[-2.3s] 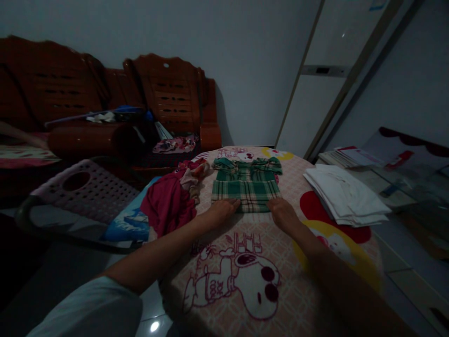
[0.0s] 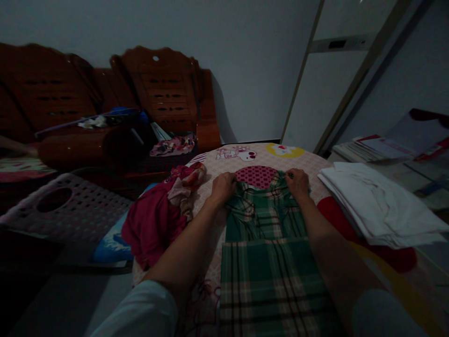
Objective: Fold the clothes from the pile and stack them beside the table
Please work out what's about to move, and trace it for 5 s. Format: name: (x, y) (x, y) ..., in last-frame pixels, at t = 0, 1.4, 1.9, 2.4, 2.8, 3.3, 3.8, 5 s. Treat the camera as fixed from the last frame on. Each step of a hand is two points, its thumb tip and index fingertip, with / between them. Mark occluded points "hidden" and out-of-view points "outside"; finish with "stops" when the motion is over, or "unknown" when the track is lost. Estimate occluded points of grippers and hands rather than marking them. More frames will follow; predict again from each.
left hand: (233, 182)/(235, 181) (239, 181)/(246, 171) (246, 182)/(252, 181) (241, 181)/(247, 179) (242, 180)/(250, 179) (241, 181)/(249, 178) (239, 179)/(243, 174) (244, 179)/(246, 169)

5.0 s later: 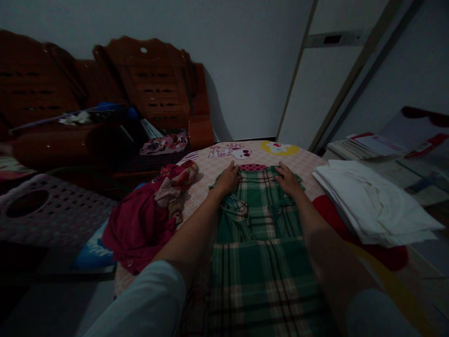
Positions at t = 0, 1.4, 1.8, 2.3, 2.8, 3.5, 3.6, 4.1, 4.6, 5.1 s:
green plaid shirt: (262, 249) (261, 249) (263, 248) (266, 241) (263, 251) stops
left hand: (238, 178)/(240, 168) (212, 188)/(217, 184) (222, 185)/(226, 181) (292, 277)/(315, 264) (215, 185)/(223, 179) (210, 181)/(215, 177) (211, 180)/(216, 176) (213, 187)/(217, 187) (226, 173)/(229, 170) (248, 180)/(255, 178)
right hand: (276, 176)/(272, 168) (254, 190)/(249, 190) (273, 167)/(273, 170) (298, 162)/(296, 163) (250, 218)/(240, 209) (245, 222)/(245, 223) (246, 223)/(246, 224) (245, 224)/(248, 225) (249, 222)/(247, 224) (252, 221)/(247, 221)

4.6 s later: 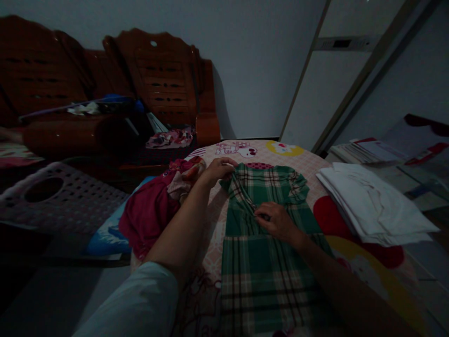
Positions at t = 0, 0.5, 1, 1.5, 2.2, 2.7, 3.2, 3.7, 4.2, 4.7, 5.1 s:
left hand: (235, 170)/(237, 167) (256, 178)/(262, 176) (235, 170)/(241, 168) (232, 170)/(237, 166) (232, 168)/(238, 162) (235, 164)/(238, 166) (243, 164)/(247, 161) (267, 180)/(272, 180) (245, 167)/(247, 164) (232, 167)/(232, 165) (237, 167)/(240, 163)

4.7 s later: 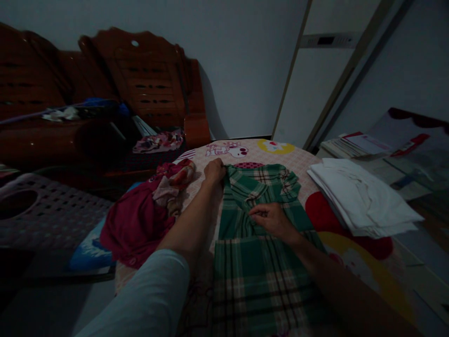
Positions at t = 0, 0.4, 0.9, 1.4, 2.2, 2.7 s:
left hand: (223, 168)/(224, 166) (228, 168)/(231, 164) (255, 182)/(257, 181) (228, 173)/(224, 171) (231, 174)/(227, 172) (221, 177)/(222, 174)
right hand: (253, 217)/(248, 218) (252, 221)/(250, 222) (259, 215)/(255, 214) (284, 203)/(281, 206) (299, 195)/(301, 201) (300, 195)/(300, 199)

